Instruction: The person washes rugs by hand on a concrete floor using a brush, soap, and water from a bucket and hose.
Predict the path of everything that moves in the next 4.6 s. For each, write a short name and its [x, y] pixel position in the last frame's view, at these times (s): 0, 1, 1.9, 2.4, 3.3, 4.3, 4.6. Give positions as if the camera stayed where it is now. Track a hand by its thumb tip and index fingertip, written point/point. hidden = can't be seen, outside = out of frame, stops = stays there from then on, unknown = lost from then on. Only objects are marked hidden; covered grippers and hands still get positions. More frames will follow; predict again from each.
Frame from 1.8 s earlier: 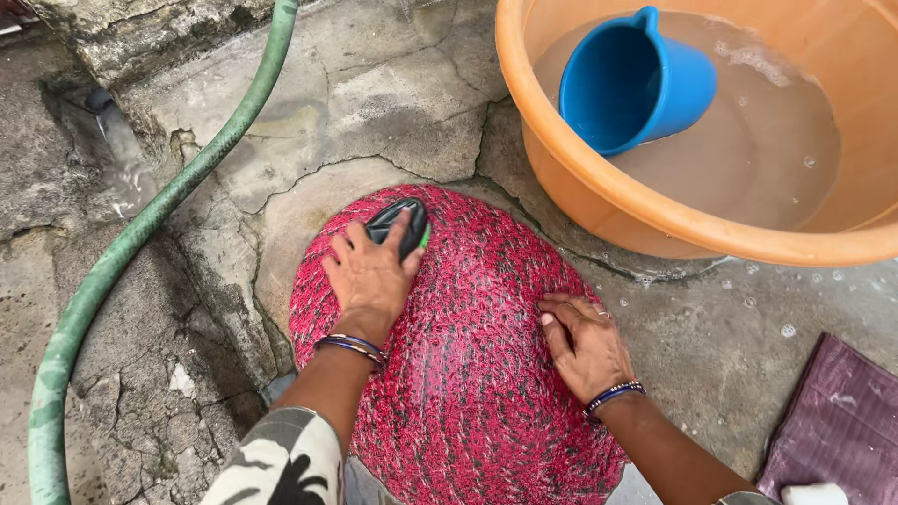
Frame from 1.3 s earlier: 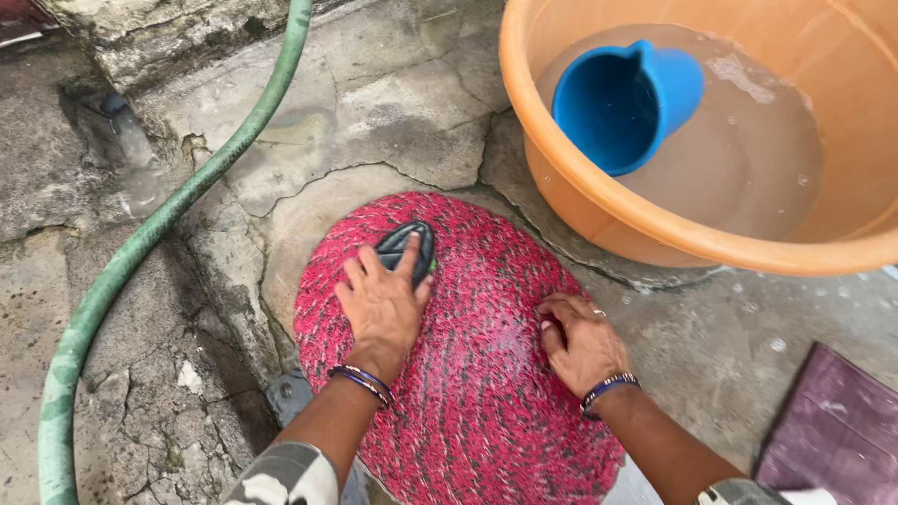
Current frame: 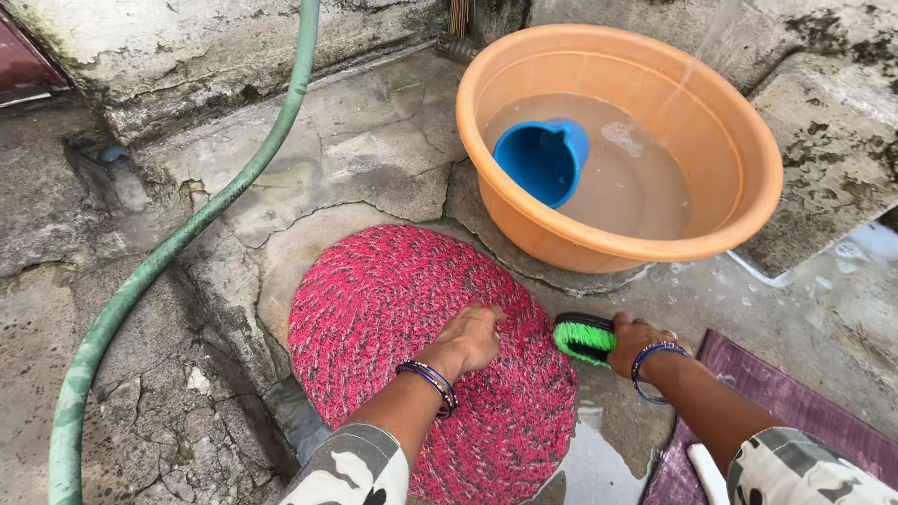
round red braided rug: [428, 365] [428, 365] [428, 365] [416, 349] [366, 289] [372, 273] [409, 244]
green and black scrub brush: [589, 341] [579, 321] stops
blue plastic mug: [542, 161] [544, 163] [598, 194] [569, 183] [504, 140] [548, 119] [575, 90]
left hand: [488, 338]/[503, 314] [480, 223]/[498, 217] [494, 309]/[515, 281] [473, 333]/[472, 304] [320, 208]/[337, 185] [377, 156]/[371, 149] [372, 102]/[379, 88]
right hand: [616, 352]/[619, 327] [588, 181]/[558, 157] [571, 226]/[564, 221] [562, 212]/[565, 207] [503, 144]/[486, 117] [423, 183]/[442, 167] [520, 121]/[532, 104]

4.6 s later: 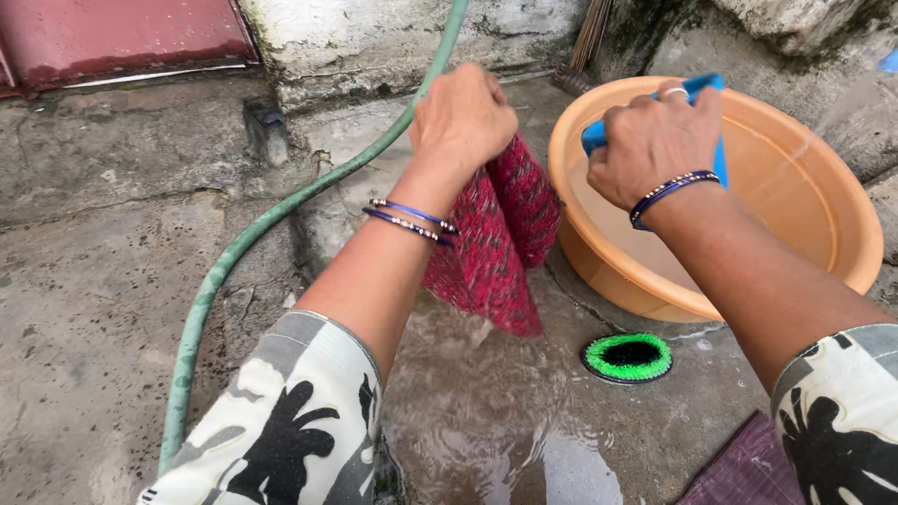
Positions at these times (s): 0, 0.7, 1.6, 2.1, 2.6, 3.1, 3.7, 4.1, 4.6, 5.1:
round red braided rug: [488, 231] [473, 311] [487, 276] [473, 286] [470, 315] [487, 215] [470, 294] [473, 287] [471, 290] [484, 225]
blue plastic mug: [673, 137] [621, 237] [655, 187] [560, 226] [568, 254] [696, 151] [671, 253] [688, 252] [628, 226] [638, 127]
left hand: [490, 112]/[499, 102] [501, 306]/[485, 255] [477, 235]/[489, 202] [457, 236]/[456, 222] [494, 257]/[476, 249] [495, 135]/[491, 125] [459, 340]/[473, 324] [453, 341]/[481, 305] [466, 301]/[472, 282] [449, 177]/[457, 152]
right hand: [614, 154]/[629, 142] [629, 226]/[651, 241] [633, 204]/[642, 188] [550, 215]/[540, 196] [506, 249]/[510, 235] [619, 169]/[629, 172] [646, 261]/[641, 264] [640, 264]/[631, 264] [631, 244]/[623, 234] [651, 140]/[649, 130]

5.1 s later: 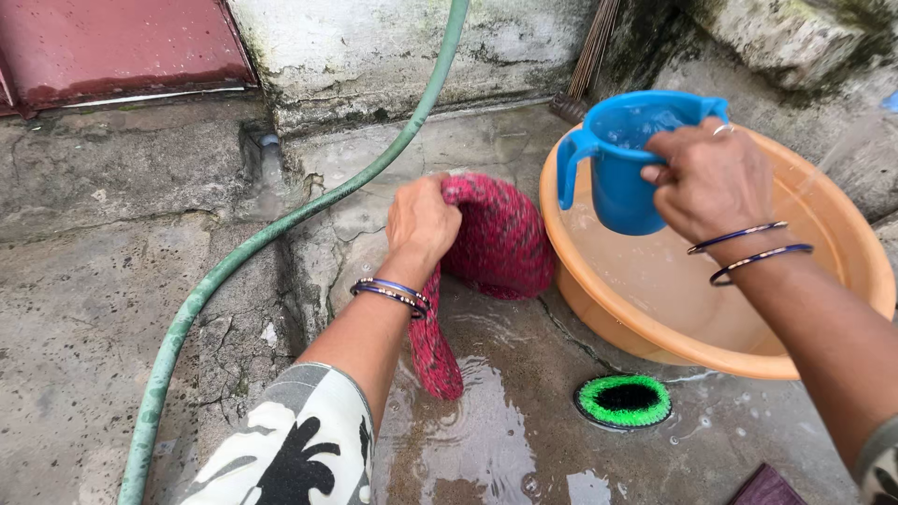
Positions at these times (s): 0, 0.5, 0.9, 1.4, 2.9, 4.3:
round red braided rug: [477, 260] [444, 356] [436, 349] [463, 284] [561, 393] [779, 498]
blue plastic mug: [640, 161] [556, 293] [589, 289] [635, 195] [661, 207] [661, 207]
left hand: [441, 207]/[451, 181] [466, 260]/[464, 270] [489, 283]/[469, 280] [459, 199]/[451, 203] [520, 320]/[515, 325] [636, 463]/[628, 463]
right hand: [653, 173]/[651, 163] [542, 277]/[528, 259] [503, 274]/[517, 260] [619, 229]/[613, 198] [610, 351]/[574, 301] [876, 473]/[837, 443]

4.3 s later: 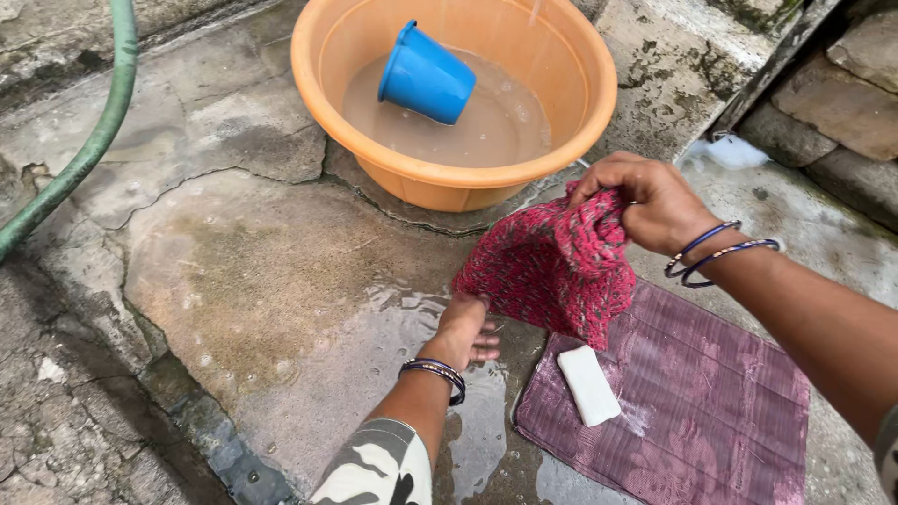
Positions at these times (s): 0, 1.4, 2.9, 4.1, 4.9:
round red braided rug: [550, 267] outside [843, 342] stops
purple rectangular mat: [673, 400] [673, 400] [673, 400] [568, 398] [354, 336]
left hand: [485, 301]/[483, 305] outside [545, 312]/[526, 275] [450, 330]/[438, 329] [225, 266]/[249, 239]
right hand: [608, 215]/[578, 206] outside [631, 336]/[607, 309] [509, 317]/[513, 312] [388, 331]/[365, 295]

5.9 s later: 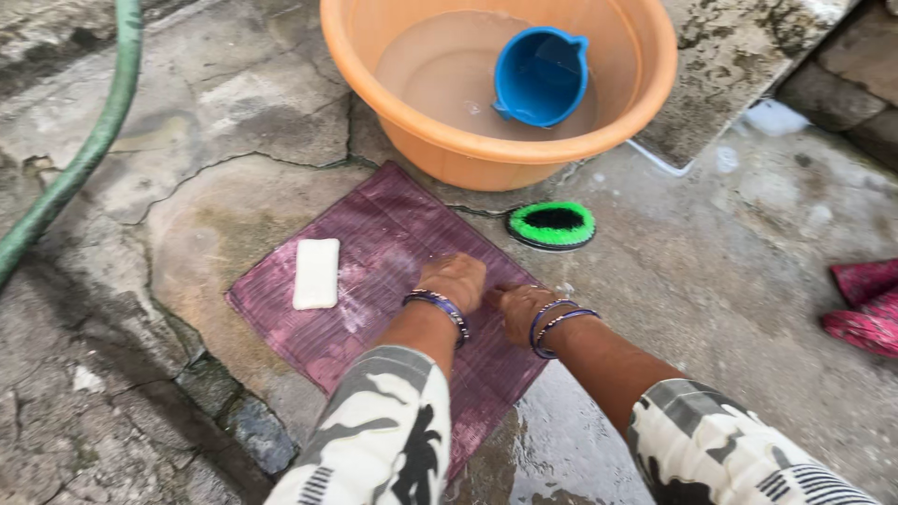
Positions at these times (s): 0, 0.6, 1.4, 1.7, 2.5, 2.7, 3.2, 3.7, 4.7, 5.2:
white soap bar: [316, 274] [316, 274] [316, 274] [316, 274] [316, 274] [316, 274] [316, 274] [316, 274] [318, 251] [341, 259]
green and blue scrub brush: hidden outside outside outside [716, 347] [645, 316] [482, 286] [474, 283] [434, 280] [438, 285]
left hand: [468, 283]/[466, 276] [543, 309]/[541, 296] [834, 446]/[828, 432] [816, 452]/[813, 433] [569, 264]/[562, 257] [485, 261]/[487, 249] [409, 275]/[420, 266] [431, 282]/[436, 273] [344, 278]/[291, 242] [360, 265]/[325, 229]
right hand: [512, 323]/[486, 294] [593, 332]/[567, 317] [841, 463]/[852, 434] [814, 475]/[843, 436] [633, 371]/[643, 301] [588, 354]/[594, 283] [473, 333]/[468, 263] [466, 333]/[466, 263] [429, 321]/[455, 261] [461, 314]/[456, 267]

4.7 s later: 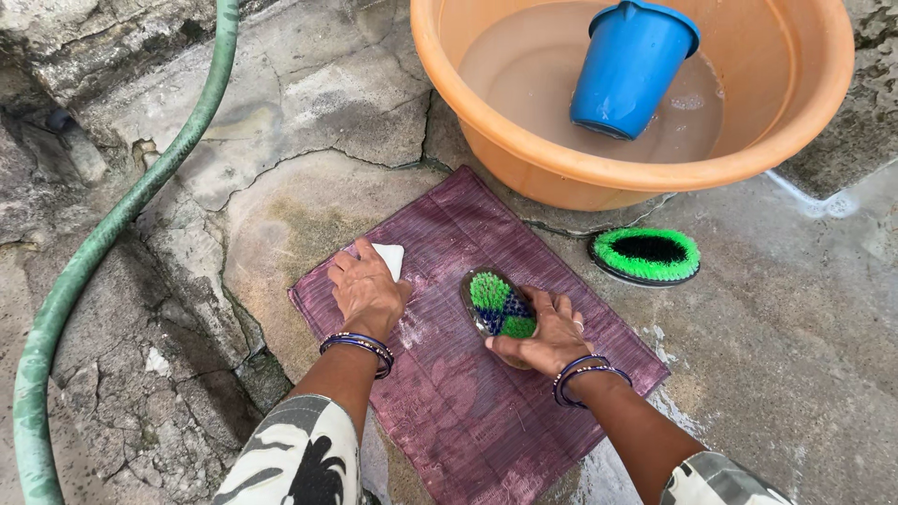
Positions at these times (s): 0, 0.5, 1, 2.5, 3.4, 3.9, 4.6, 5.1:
white soap bar: [384, 264] [406, 275] [435, 276] [747, 342] [590, 344] [589, 342] [547, 327] [471, 295]
green and blue scrub brush: [501, 314] [504, 318] [508, 316] hidden [759, 357] stops
left hand: [408, 290]/[360, 246] [425, 281]/[395, 238] [457, 267]/[430, 242] [750, 274]/[727, 291] [516, 442]/[531, 380] [468, 379]/[485, 350] [409, 296]/[411, 283] [289, 273]/[277, 271]
right hand: [489, 353]/[525, 287] [525, 348]/[525, 293] [497, 359]/[542, 299] [781, 283]/[715, 300] [620, 284]/[566, 301] [601, 288]/[566, 300] [535, 287]/[530, 291] [458, 267]/[460, 261]

